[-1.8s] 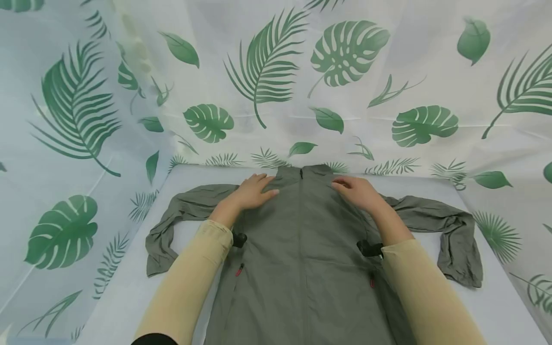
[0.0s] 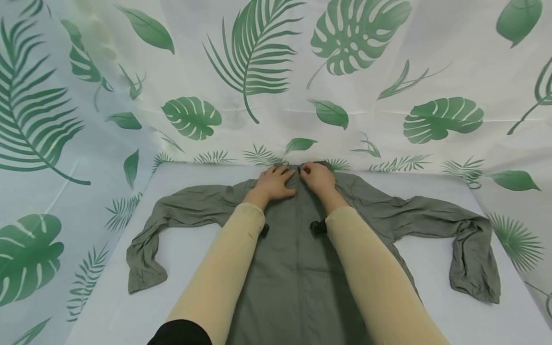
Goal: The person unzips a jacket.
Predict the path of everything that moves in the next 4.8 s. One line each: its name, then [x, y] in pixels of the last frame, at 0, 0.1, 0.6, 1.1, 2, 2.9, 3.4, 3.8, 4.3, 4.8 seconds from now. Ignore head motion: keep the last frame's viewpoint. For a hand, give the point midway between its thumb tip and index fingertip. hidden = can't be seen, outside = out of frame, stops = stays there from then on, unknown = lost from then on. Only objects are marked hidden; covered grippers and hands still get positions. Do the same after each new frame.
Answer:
right hand: [312, 170] [313, 168] [313, 168] [311, 168] [310, 172] [310, 178] [310, 183] [309, 183] [309, 183] [310, 189]

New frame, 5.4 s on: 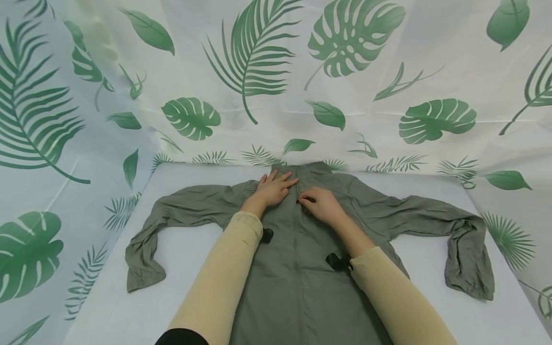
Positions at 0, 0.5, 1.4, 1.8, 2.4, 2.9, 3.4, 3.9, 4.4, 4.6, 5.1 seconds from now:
left hand: [303, 183] [300, 183] [304, 200] unknown
right hand: [307, 200] [308, 201] [308, 204] [309, 203] [308, 207] [308, 214] [308, 224] [310, 228] [310, 235] [310, 240] [311, 240]

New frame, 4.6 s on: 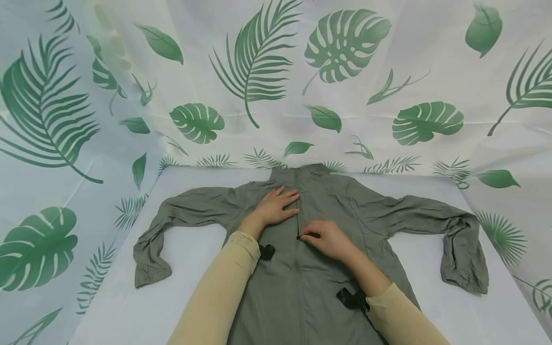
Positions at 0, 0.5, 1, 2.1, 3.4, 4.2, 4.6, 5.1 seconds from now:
left hand: [308, 202] [306, 201] [308, 220] [303, 230] [302, 228] [302, 228] [302, 228] [302, 223]
right hand: [309, 237] [311, 238] [310, 237] [309, 238] [313, 256] [313, 270] [313, 268] [315, 262]

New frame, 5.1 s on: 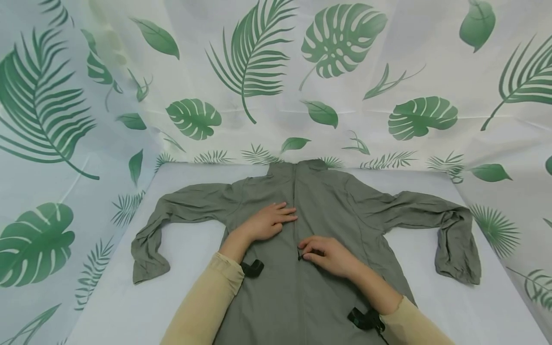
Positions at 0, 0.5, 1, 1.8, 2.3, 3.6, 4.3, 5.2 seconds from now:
left hand: [300, 218] [303, 219] [302, 237] [302, 240] [303, 239] [302, 240] [302, 239] [306, 251]
right hand: [313, 257] [312, 253] [311, 255] [309, 254] [311, 257] [314, 283] [314, 295] [315, 288]

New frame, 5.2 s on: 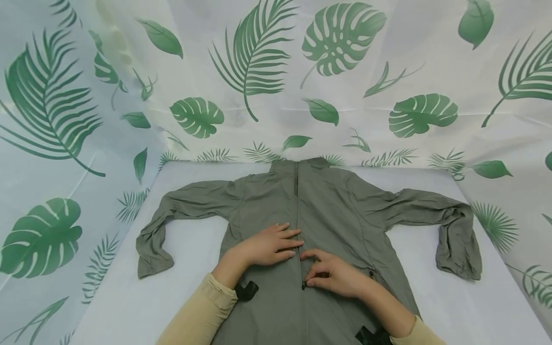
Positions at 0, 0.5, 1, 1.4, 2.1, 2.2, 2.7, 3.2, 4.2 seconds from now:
gray-green zip-up jacket: [300, 240] [301, 236] [301, 227] stops
left hand: [308, 247] [307, 243] [307, 226] [308, 226] unknown
right hand: [315, 283] [316, 276] [316, 255] [314, 257] [314, 257] [314, 257] [315, 257] [314, 259] [314, 263]

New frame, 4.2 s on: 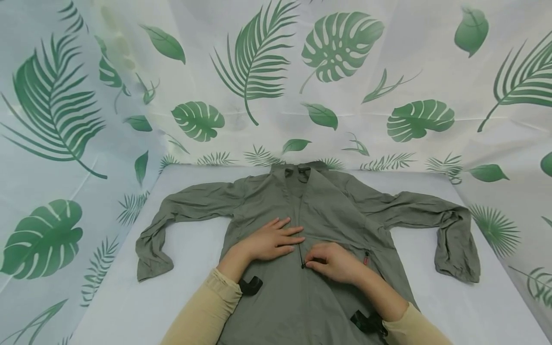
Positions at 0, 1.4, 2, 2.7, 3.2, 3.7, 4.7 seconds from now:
right hand: [314, 265] [318, 297] [321, 282] [316, 279] [315, 280] [316, 283] [321, 297]

